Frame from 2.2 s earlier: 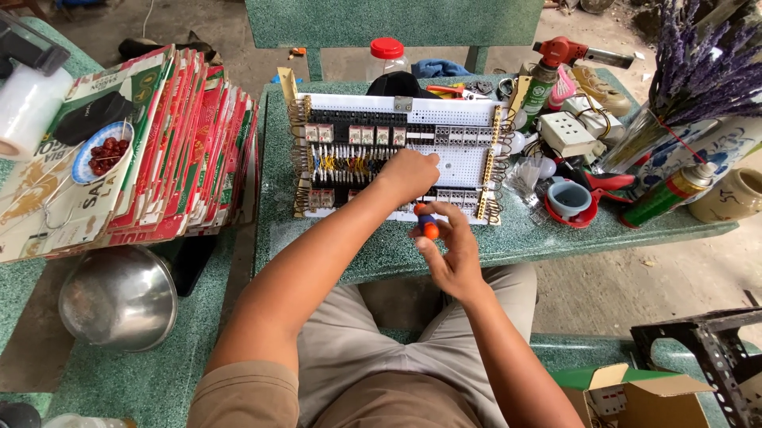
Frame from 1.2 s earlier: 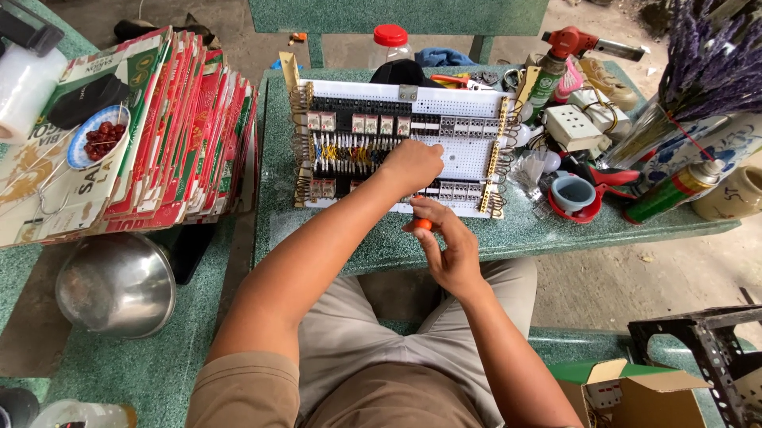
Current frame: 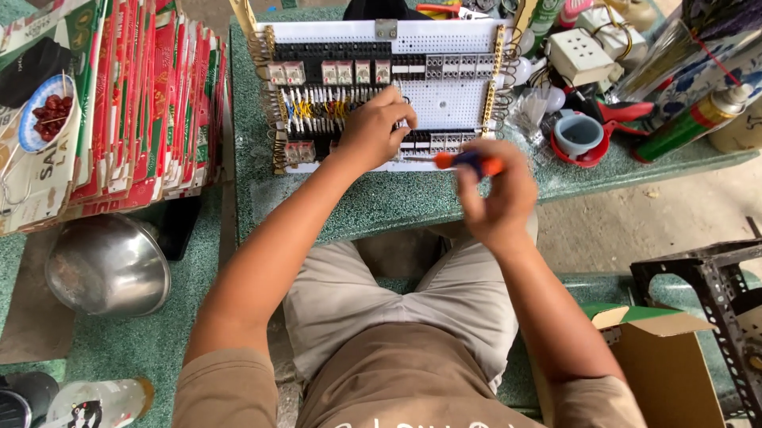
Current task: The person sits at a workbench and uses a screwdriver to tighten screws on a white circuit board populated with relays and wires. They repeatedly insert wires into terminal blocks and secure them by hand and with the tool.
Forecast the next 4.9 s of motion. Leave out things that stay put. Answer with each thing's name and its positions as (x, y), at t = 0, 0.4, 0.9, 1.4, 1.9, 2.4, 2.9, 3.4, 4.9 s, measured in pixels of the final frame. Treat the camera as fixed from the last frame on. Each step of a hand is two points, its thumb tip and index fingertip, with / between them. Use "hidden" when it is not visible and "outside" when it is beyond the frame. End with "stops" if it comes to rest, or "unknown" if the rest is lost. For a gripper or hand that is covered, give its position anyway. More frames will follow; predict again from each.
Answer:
orange and blue screwdriver: (458, 160) (472, 159) (431, 142) (434, 142) (440, 143) (433, 140) (439, 142) (446, 146) (496, 188)
left hand: (405, 128)/(410, 130) (416, 118)/(402, 110) (405, 116)/(393, 116) (398, 118)/(389, 110) (399, 118)/(391, 111) (401, 116)/(405, 92) (403, 118)/(400, 104) (399, 114)/(400, 103) (349, 106)/(356, 105)
right hand: (462, 165)/(476, 149) (460, 144)/(457, 127) (411, 137)/(416, 103) (412, 139)/(411, 108) (420, 130)/(419, 101) (409, 123)/(414, 96) (414, 125)/(413, 105) (424, 129)/(426, 99) (480, 161)/(489, 144)

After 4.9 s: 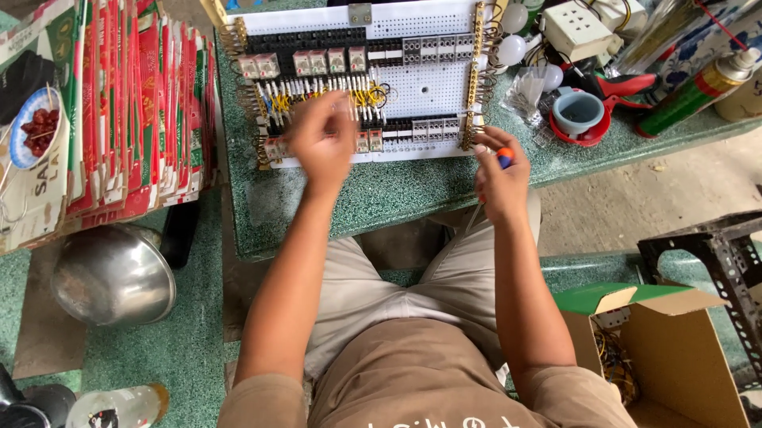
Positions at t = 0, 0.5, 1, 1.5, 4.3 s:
orange and blue screwdriver: (497, 174) (499, 180) (504, 156) (501, 163) hidden
white circuit board with relays: (364, 86) (364, 86) (367, 57) (360, 81) (390, 118)
left hand: (337, 100)/(344, 98) (228, 154)/(223, 142) (254, 141)/(258, 121) (250, 149)/(251, 134) (265, 150)/(254, 147)
right hand: (478, 147)/(486, 128) (506, 123)/(496, 122) (489, 133)/(485, 125) (484, 133)/(481, 139) (604, 337)/(617, 347)

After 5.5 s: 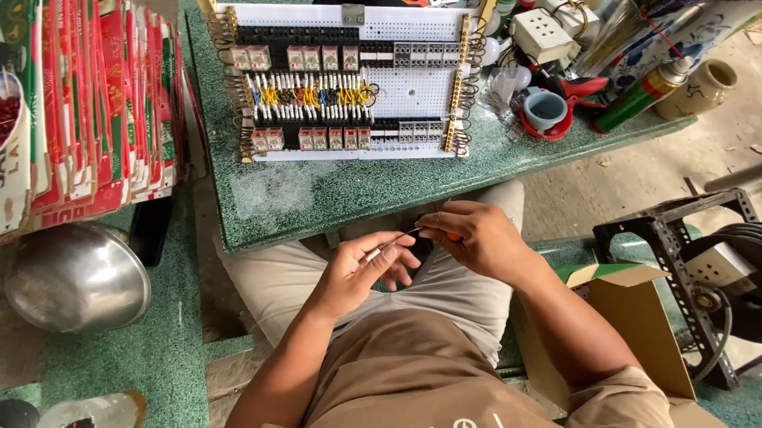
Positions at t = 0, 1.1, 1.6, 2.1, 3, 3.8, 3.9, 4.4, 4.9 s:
orange and blue screwdriver: (450, 235) (411, 260) (419, 220) (430, 220) (427, 215) (482, 194) (484, 198) (459, 118) (385, 76)
short black wire with white ends: (398, 239) (372, 249) (385, 233) (400, 250) (403, 243) (388, 97) stops
left hand: (395, 251)/(411, 241) (374, 252)/(375, 243) (383, 242)/(383, 233) (389, 248)/(390, 241) (396, 233)/(392, 230) (374, 89)/(376, 97) (372, 86)/(374, 96) (374, 89)/(377, 99) (375, 87)/(375, 102)
right hand: (423, 230)/(417, 226) (369, 259)/(371, 260) (385, 209)/(382, 208) (391, 223)/(389, 221) (399, 212)/(400, 217) (470, 196)/(463, 183) (469, 201)/(465, 184) (455, 127)/(454, 114) (380, 79)/(375, 69)

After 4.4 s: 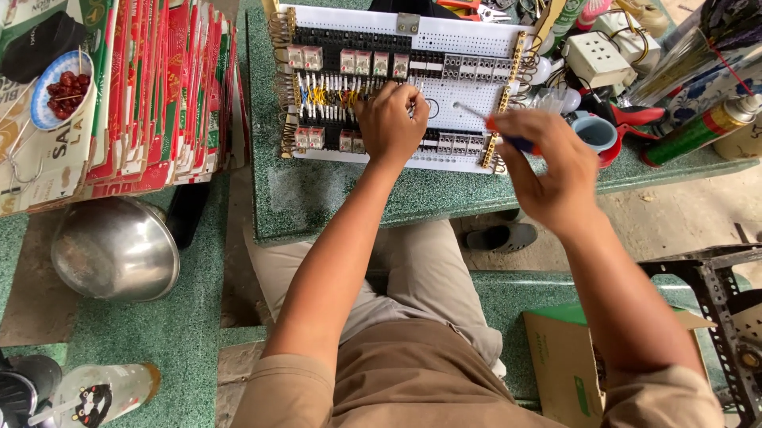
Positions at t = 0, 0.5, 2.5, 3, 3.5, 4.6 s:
orange and blue screwdriver: (505, 132) (433, 83) hidden hidden hidden hidden
left hand: (417, 96)/(418, 107) (418, 95)/(416, 109) (413, 95)/(409, 115) stops
right hand: (500, 141)/(500, 127) (427, 86)/(424, 75) unknown

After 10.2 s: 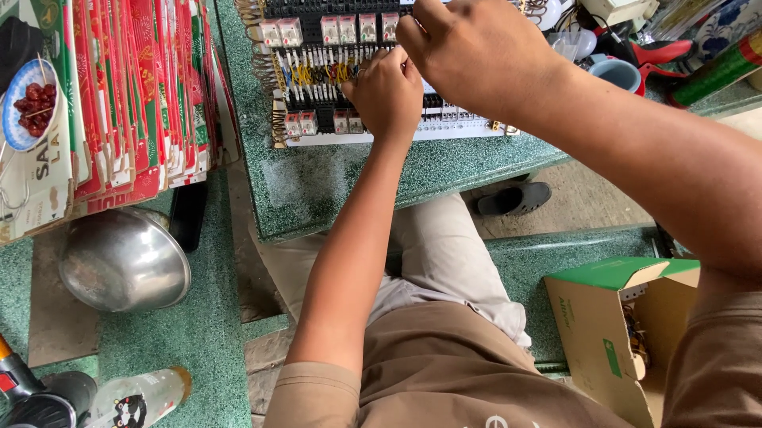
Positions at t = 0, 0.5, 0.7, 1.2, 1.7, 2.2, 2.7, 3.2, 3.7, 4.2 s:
orange and blue screwdriver: (420, 41) (423, 55) (424, 61) (477, 55) (458, 61) (466, 106) (463, 119) (461, 119) (463, 120) (497, 144)
left hand: (402, 61)/(405, 77) (408, 64)/(410, 75) (412, 70)/(411, 75) (425, 68)/(419, 65) (425, 71)/(425, 69) (426, 69)/(429, 70) (430, 72)/(433, 70) (432, 75)/(431, 72) (436, 81)/(426, 64) (421, 86)/(420, 68)
right hand: (430, 36)/(432, 46) (427, 58)/(436, 49) (410, 64)/(419, 43) (439, 57)/(450, 67) (441, 61)/(448, 62) (440, 97)/(437, 97) (435, 95)/(430, 99) (433, 96)/(432, 106) (432, 99)/(438, 112) (482, 128)/(482, 132)

